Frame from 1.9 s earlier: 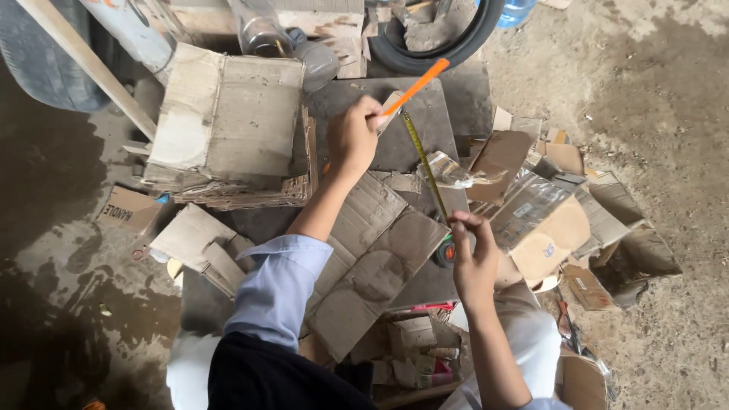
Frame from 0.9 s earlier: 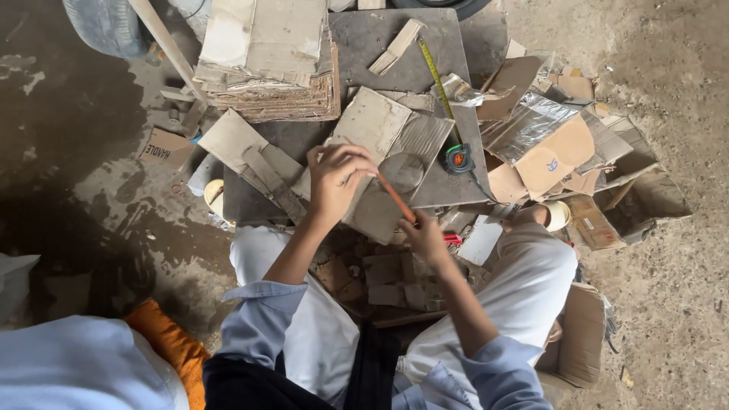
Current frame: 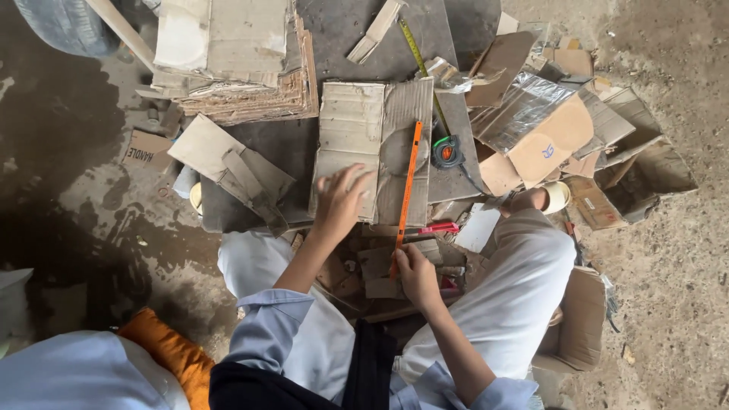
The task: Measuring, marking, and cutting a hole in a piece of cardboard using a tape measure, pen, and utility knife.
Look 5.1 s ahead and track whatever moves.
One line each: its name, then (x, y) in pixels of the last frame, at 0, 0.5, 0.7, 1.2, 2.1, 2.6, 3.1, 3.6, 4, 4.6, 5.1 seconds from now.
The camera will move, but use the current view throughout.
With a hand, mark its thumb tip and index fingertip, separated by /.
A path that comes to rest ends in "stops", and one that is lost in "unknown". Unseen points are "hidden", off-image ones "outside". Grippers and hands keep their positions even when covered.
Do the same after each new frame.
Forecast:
orange hacksaw blade: (407, 196) (406, 183) (406, 182) (404, 174) (404, 167) (404, 168) (409, 178) (413, 178) (413, 173) (410, 179) (408, 170)
gray marker pen: (436, 125) (436, 125) (436, 125) (436, 125) (436, 125) (436, 125) (436, 125) (446, 115) (455, 105) (467, 92) (441, 230)
left hand: (358, 193)/(375, 173) (380, 175)/(385, 155) (381, 169)/(388, 146) (385, 167)/(387, 146) (408, 167)/(396, 139) (415, 179)/(396, 141) (417, 183)/(397, 143) (418, 182)/(396, 162) (421, 180)/(399, 135) (413, 179)/(396, 138) (410, 172)/(399, 139)
right hand: (398, 251)/(393, 256) (421, 243)/(419, 248) (423, 244)/(421, 247) (424, 233)/(423, 236) (421, 227)/(420, 231) (424, 226)/(422, 230) (426, 125)/(439, 128) (427, 121)/(430, 126) (428, 112)/(436, 116) (460, 105)/(464, 107) (421, 230)/(421, 237)

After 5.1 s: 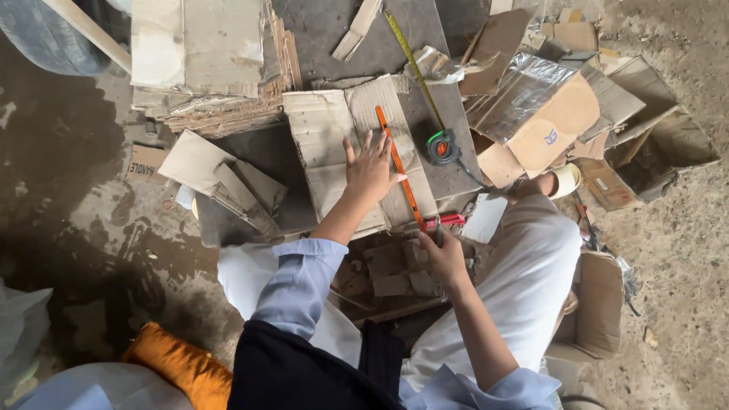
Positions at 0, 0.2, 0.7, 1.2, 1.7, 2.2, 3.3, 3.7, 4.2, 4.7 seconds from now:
gray marker pen: (439, 231) (439, 233) (438, 234) (439, 234) (469, 223) (433, 151) (420, 116) (425, 134) (443, 193) (475, 230)
left hand: (403, 174)/(390, 140) (404, 174)/(392, 142) (405, 174)/(393, 143) (405, 173)/(393, 143) (414, 198)/(392, 144) stops
right hand: (418, 234)/(419, 239) (419, 234)/(420, 238) (419, 235)/(421, 238) (418, 236)/(417, 240) (464, 226)/(473, 223) (433, 152)/(444, 123) (397, 120)/(405, 115) (403, 139)/(414, 136) (424, 195)/(430, 190) (439, 234)/(444, 232)

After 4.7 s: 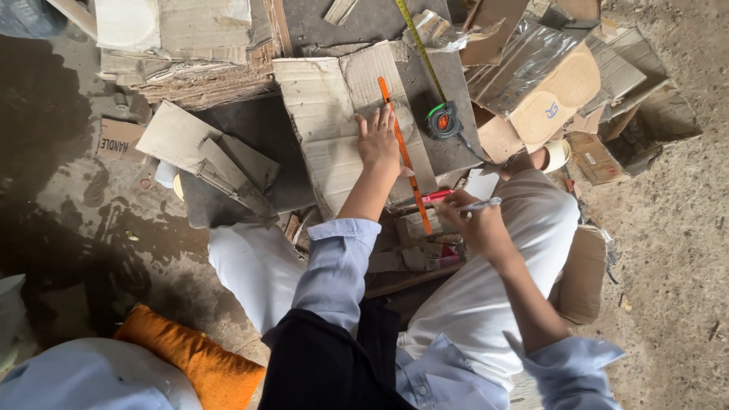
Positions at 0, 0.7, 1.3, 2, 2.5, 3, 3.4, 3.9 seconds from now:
orange hacksaw blade: (404, 155) (422, 104) (412, 151) (369, 178) (366, 138) (367, 157) (364, 138) (361, 138)
creased cardboard sheet with round stain: (354, 129) (356, 132) (327, 149) (332, 146) (340, 133) stops
gray marker pen: (476, 206) (498, 206) (471, 256) (433, 266) (410, 237) (413, 241) (405, 219) (405, 216)
left hand: (415, 176)/(391, 116) (318, 174)/(290, 168) (261, 154)/(260, 151) (260, 116)/(260, 115) (334, 122)/(324, 93) (345, 128)/(334, 97) (351, 130)/(339, 97) (352, 132)/(340, 95)
right hand: (440, 211)/(444, 208) (480, 183)/(476, 184) (449, 236)/(441, 239) (415, 244)/(406, 247) (397, 218)/(390, 221) (399, 224)/(394, 229) (392, 208)/(386, 211) (390, 203)/(388, 214)

